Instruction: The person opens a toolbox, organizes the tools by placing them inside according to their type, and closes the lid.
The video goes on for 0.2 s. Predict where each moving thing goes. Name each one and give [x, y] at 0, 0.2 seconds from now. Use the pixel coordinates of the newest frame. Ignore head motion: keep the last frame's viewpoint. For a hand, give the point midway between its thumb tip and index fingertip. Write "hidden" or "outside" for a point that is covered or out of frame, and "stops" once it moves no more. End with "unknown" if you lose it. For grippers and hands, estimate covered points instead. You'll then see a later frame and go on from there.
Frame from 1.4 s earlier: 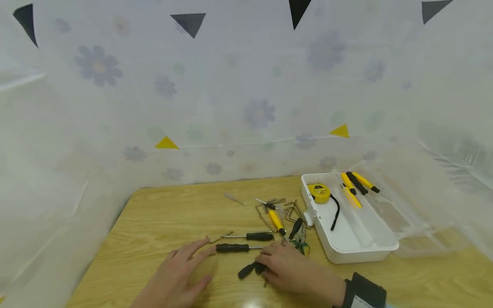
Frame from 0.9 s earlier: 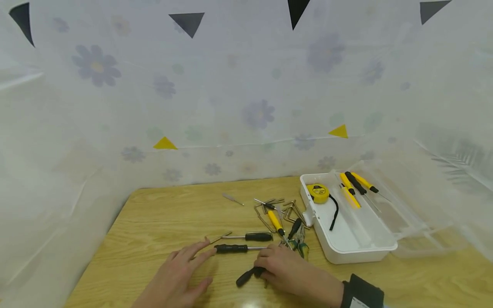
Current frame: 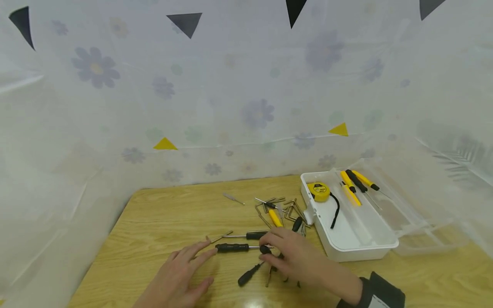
black-handled screwdriver: [266, 251] [279, 239]
right hand: [262, 253] [273, 246]

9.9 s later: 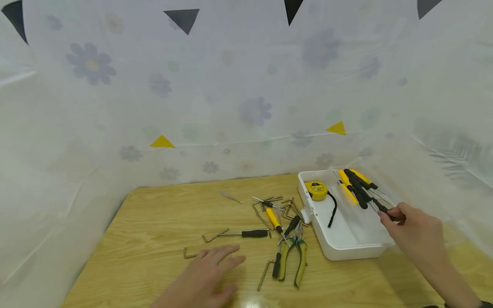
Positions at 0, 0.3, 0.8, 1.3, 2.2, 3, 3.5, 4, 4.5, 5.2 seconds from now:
small black screwdriver: [382, 208] [373, 212] [365, 212] stops
black screwdriver with long thin shaft: [248, 234] [248, 234] [248, 234] [248, 234] [248, 234] [250, 251] [253, 253] [257, 253] [278, 235] [358, 206]
left hand: [242, 273] [244, 275] [246, 277] [243, 277] [210, 263] [212, 264] [213, 264] [213, 264] [226, 266] [249, 277]
right hand: [385, 220] [379, 223] [372, 218] [361, 216] [265, 240] [266, 255] [266, 259] [272, 264] [295, 249] [368, 221]

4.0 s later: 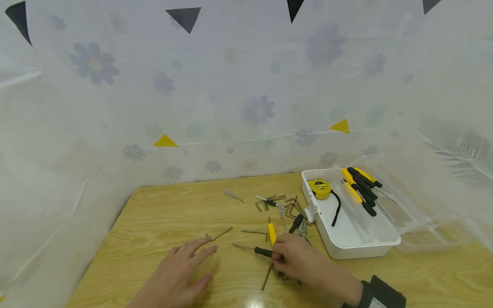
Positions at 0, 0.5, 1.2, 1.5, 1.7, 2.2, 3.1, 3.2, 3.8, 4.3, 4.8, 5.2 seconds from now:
black screwdriver with long thin shaft: [261, 252] [282, 234] [363, 205] [383, 203] [383, 205] [383, 208] hidden hidden [387, 213] stops
yellow-handled screwdriver: [272, 235] [272, 235] [272, 235] [272, 235] [272, 235] [272, 235] [272, 235] [272, 235] [272, 235] [263, 253] [265, 257] [281, 263]
left hand: [217, 263] [230, 265] [253, 276] [257, 277] [260, 278] [260, 279] [249, 269] [243, 266] [225, 258] stops
right hand: [276, 263] [299, 248] [373, 220] [394, 218] [394, 220] [391, 222] [368, 215] [359, 211] [271, 270] [281, 281] [285, 274] [288, 250]

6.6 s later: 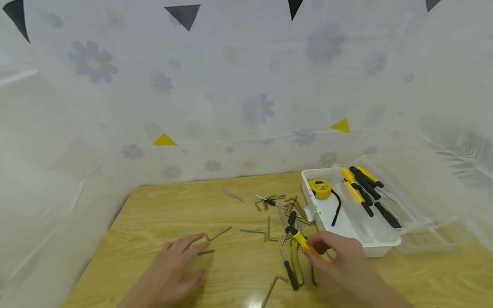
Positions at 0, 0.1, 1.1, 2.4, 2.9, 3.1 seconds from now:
yellow-handled screwdriver: [302, 241] [308, 235] [385, 214] hidden [377, 214] [377, 214]
left hand: [211, 258] [213, 257] [245, 278] [226, 272] [219, 272] [218, 271]
right hand: [309, 251] [316, 246] [387, 219] [351, 215] [283, 241] [280, 242]

